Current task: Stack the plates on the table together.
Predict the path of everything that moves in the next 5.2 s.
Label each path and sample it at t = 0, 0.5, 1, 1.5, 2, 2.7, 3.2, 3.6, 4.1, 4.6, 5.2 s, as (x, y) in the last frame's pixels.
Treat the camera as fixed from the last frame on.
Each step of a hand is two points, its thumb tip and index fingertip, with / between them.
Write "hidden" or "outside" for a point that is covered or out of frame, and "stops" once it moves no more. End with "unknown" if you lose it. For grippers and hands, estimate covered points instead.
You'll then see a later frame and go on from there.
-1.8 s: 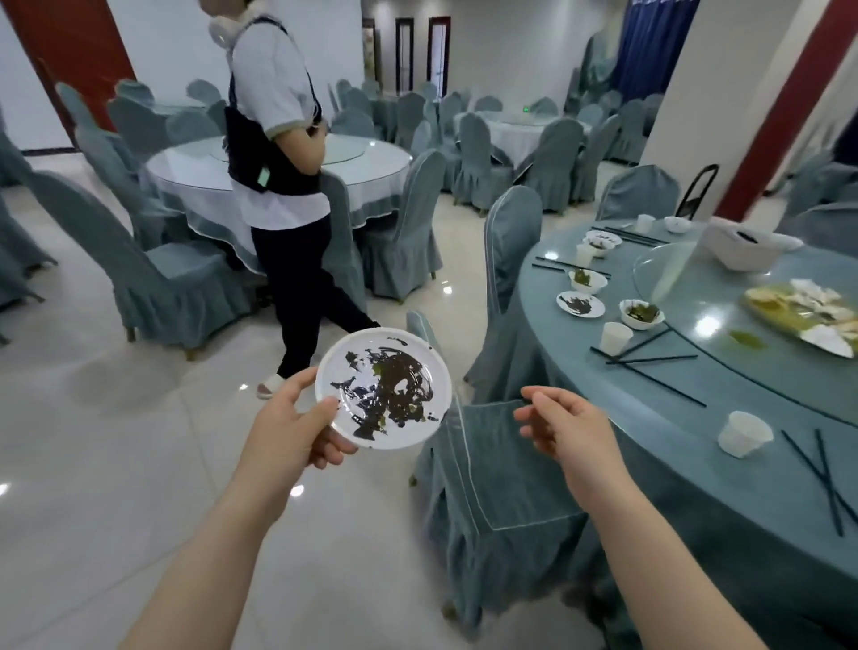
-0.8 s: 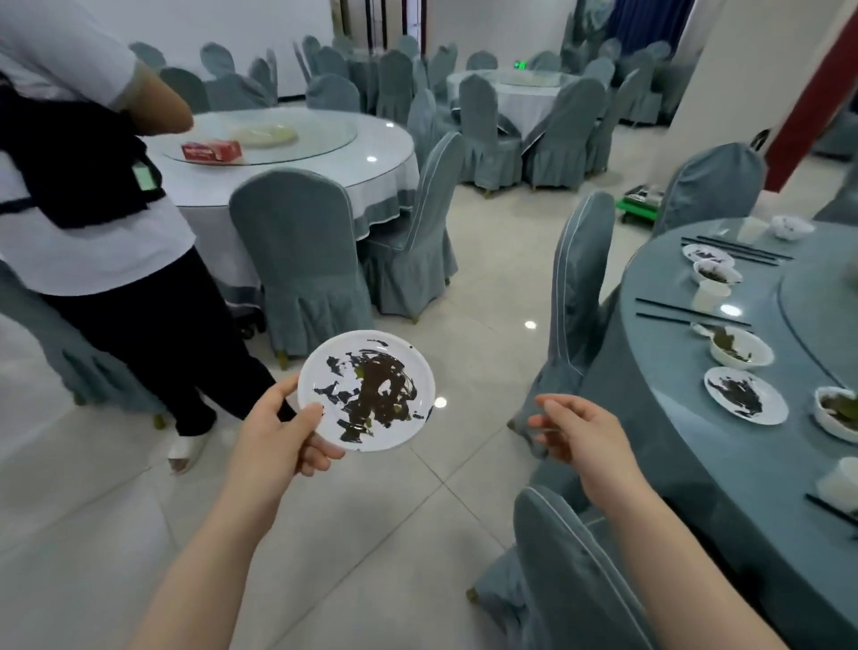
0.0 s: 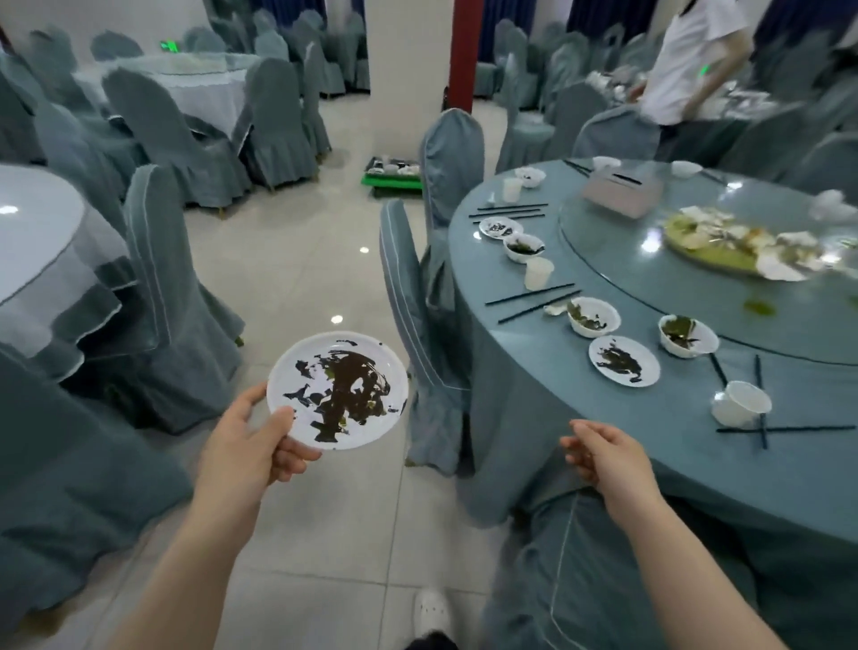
white plate with brown sauce smears: (338, 390) (427, 290) (443, 287) (435, 249) (364, 216) hidden hidden hidden hidden hidden hidden
white plate with brown and green sauce: (623, 360) (623, 360) (620, 368) (578, 349) (418, 238) (333, 184) (351, 166) (362, 146) (394, 137) (451, 135) (489, 144)
white ceramic soup spoon: hidden hidden (500, 232) (500, 232) (500, 232) (500, 232) (500, 232) (500, 232) (500, 232) (508, 233) (498, 199)
left hand: (287, 410)/(286, 382) (394, 295)/(398, 280) (413, 288)/(417, 277) (404, 248)/(407, 236) (348, 218)/(353, 204) (300, 174)/(305, 162) (325, 158)/(329, 144) (339, 138)/(344, 127) (376, 127)/(382, 119) (437, 120)/(444, 115) (477, 129)/(486, 127)
right hand: (574, 427)/(569, 427) (621, 382)/(617, 392) (628, 395)/(623, 399) (597, 373)/(593, 374) (447, 243)/(443, 239) (359, 186)/(364, 183) (374, 167)/(377, 164) (398, 162)/(400, 159) (452, 199)/(454, 199) (499, 233)/(505, 235) (491, 195)/(495, 194)

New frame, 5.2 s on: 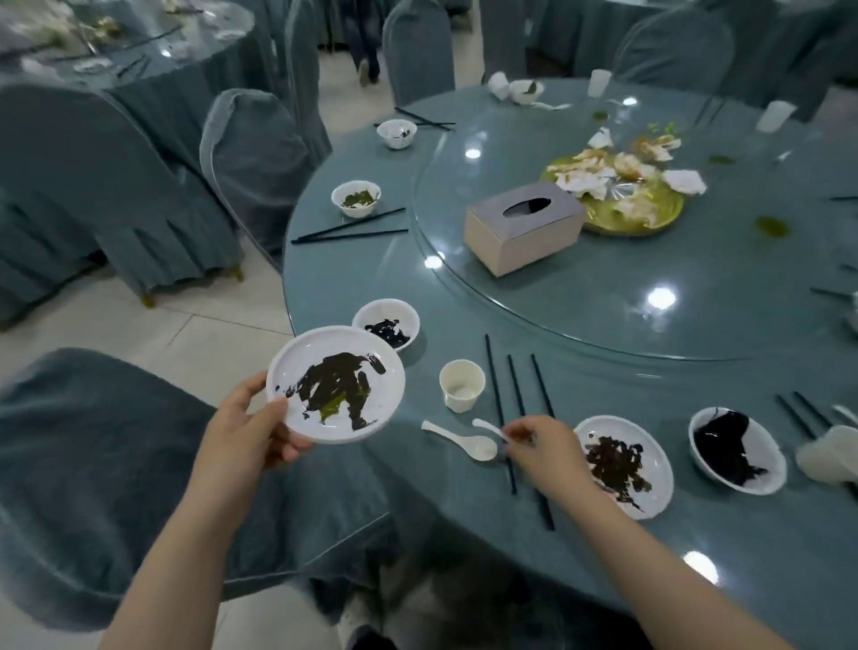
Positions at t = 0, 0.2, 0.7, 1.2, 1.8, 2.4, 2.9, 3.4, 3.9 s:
white plate with brown and green sauce: (335, 385) (324, 357) (341, 350) (409, 370) (438, 403) (475, 449) hidden hidden hidden
white plate with dark speckled residue: (622, 466) (622, 466) (622, 466) (622, 466) (615, 444) (528, 446) (487, 425) (421, 357) (451, 336)
white ceramic soup spoon: (497, 432) (451, 430) (461, 441) stops
left hand: (279, 403)/(280, 372) (271, 365)/(280, 339) (291, 350)/(302, 326) (359, 373)/(366, 349) (388, 414)/(389, 385) (451, 455)/(455, 426) (429, 433)/(436, 407) (366, 362)/(366, 327) (372, 320)/(387, 301)
right hand: (500, 446)/(498, 435) (459, 436)/(457, 427) (475, 446)/(482, 437) (647, 502)/(668, 517) (652, 492)/(656, 490) (594, 469)/(593, 460) (541, 454)/(535, 417) (466, 381)/(466, 365) (487, 373)/(491, 357)

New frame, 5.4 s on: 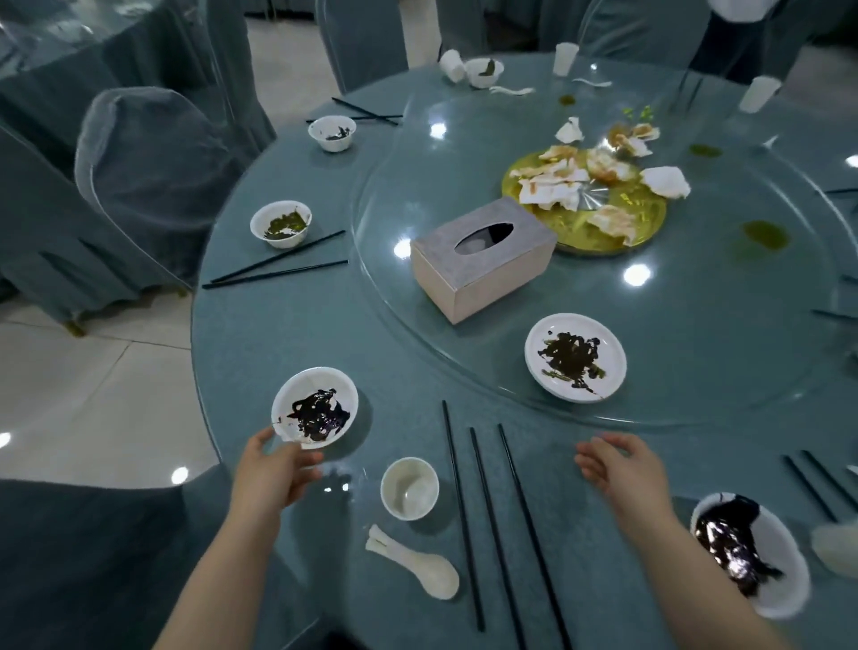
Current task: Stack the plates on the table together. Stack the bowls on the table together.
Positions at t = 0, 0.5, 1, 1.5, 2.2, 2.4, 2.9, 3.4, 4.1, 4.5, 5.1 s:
white bowl with dark sauce streaks: (315, 407) (324, 401) (390, 378) (442, 402) (433, 482) (334, 530) outside hidden hidden hidden hidden
white bowl coated in black sauce: (749, 552) (749, 552) (749, 552) (747, 553) (562, 480) (430, 520) outside outside outside outside outside
left hand: (297, 443)/(281, 422) (296, 436)/(313, 422) (357, 412)/(374, 395) (412, 434)/(429, 420) (403, 516)/(402, 471) (320, 569)/(306, 515) outside outside outside outside outside
right hand: (590, 439)/(596, 437) (598, 546)/(596, 542) outside/(703, 633) (754, 597)/(754, 589) (594, 528)/(596, 498) (484, 561)/(469, 530) outside outside outside outside outside

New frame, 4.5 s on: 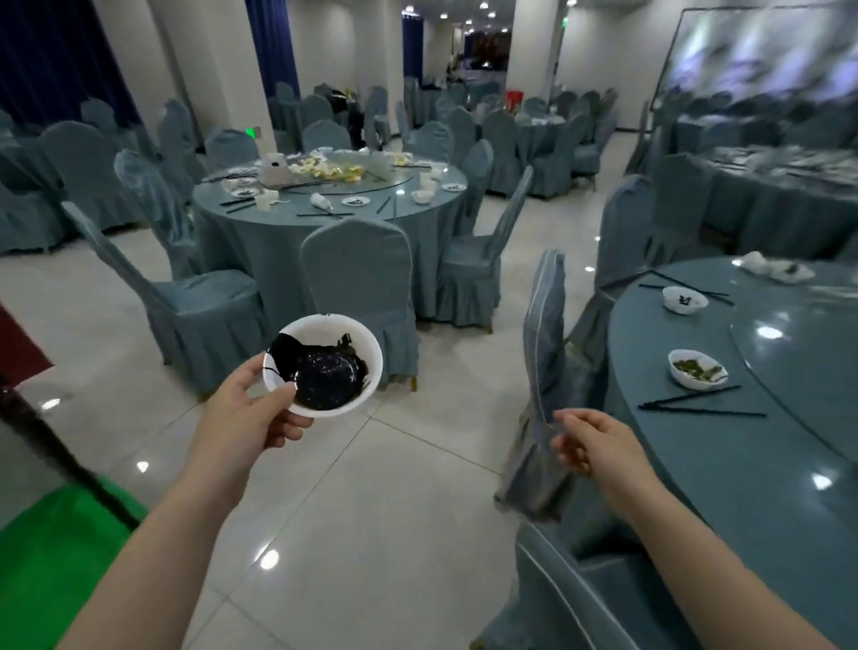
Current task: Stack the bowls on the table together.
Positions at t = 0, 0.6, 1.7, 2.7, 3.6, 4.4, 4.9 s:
white bowl coated in black sauce: (323, 365) (455, 240) (566, 228) (556, 188) (617, 199) (660, 178) (699, 176)
white bowl with green sauce: (697, 369) (697, 369) (695, 368) (635, 289) (687, 310) (706, 263) (794, 265)
left hand: (290, 386)/(286, 352) (434, 244)/(439, 227) (549, 224)/(557, 218) (546, 190)/(553, 182) (606, 200)/(615, 196) (651, 183)/(660, 178) (687, 178)/(696, 172)
right hand: (564, 417)/(551, 418) (602, 358)/(594, 356) (672, 358)/(661, 365) (621, 282)/(609, 285) (675, 300)/(659, 306) (692, 255)/(691, 254) (779, 257)/(780, 257)

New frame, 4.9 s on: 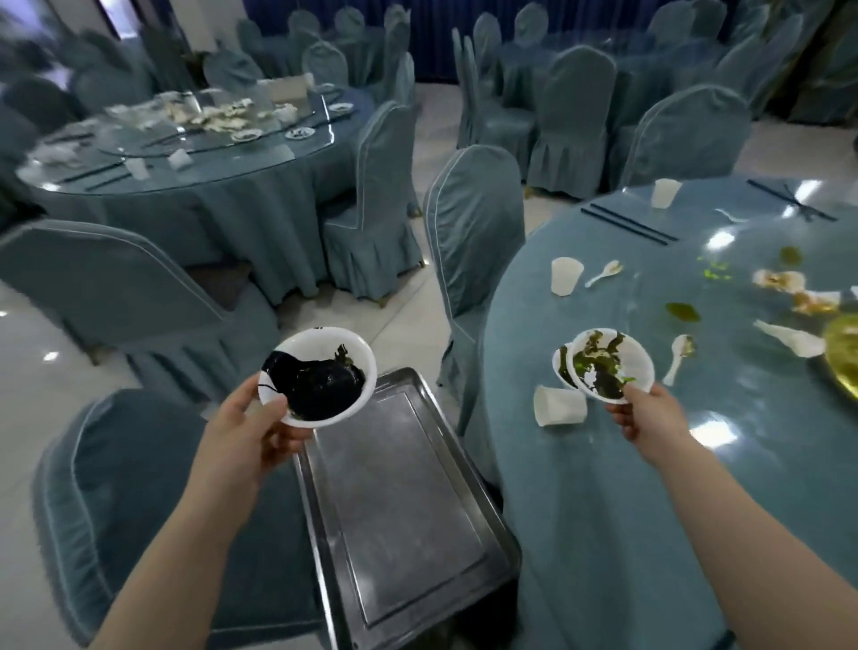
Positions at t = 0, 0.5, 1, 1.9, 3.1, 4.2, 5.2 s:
white bowl coated in black sauce: (318, 377) (360, 360) (378, 344) outside hidden hidden hidden
white bowl with green sauce: (610, 366) (594, 367) (572, 332) (37, 467) outside (152, 182) (396, 114)
left hand: (285, 400)/(288, 371) (329, 378)/(338, 355) (351, 362)/(355, 336) outside outside (131, 181)/(142, 176) (382, 115)/(390, 110)
right hand: (628, 391)/(621, 385) (612, 384)/(613, 377) (595, 346)/(592, 337) (80, 463)/(67, 432) outside (210, 200)/(212, 204) (422, 167)/(421, 165)

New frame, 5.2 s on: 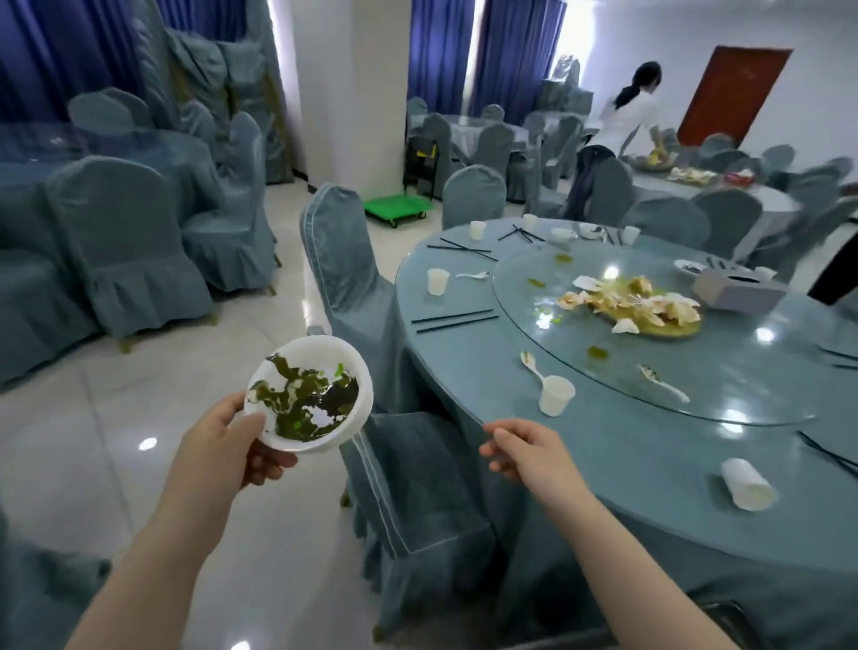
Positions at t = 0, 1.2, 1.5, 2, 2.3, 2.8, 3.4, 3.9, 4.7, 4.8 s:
white bowl with green sauce: (308, 393) (221, 228) (196, 199) (223, 138) (253, 118) (324, 100) (397, 114) (451, 118) (523, 136) (531, 137)
left hand: (258, 418)/(279, 398) (193, 236)/(205, 226) (172, 204)/(183, 200) (204, 141)/(211, 135) (237, 118)/(243, 116) (314, 100)/(318, 98) (390, 115)/(392, 111) (445, 118)/(449, 116) (518, 136)/(522, 134) (527, 137)/(530, 136)
right hand: (497, 429)/(482, 428) (307, 260)/(299, 257) (284, 218)/(277, 216) (291, 161)/(285, 158) (305, 137)/(301, 135) (360, 129)/(359, 126) (415, 143)/(415, 142) (456, 146)/(456, 146) (518, 164)/(519, 164) (522, 166)/(524, 165)

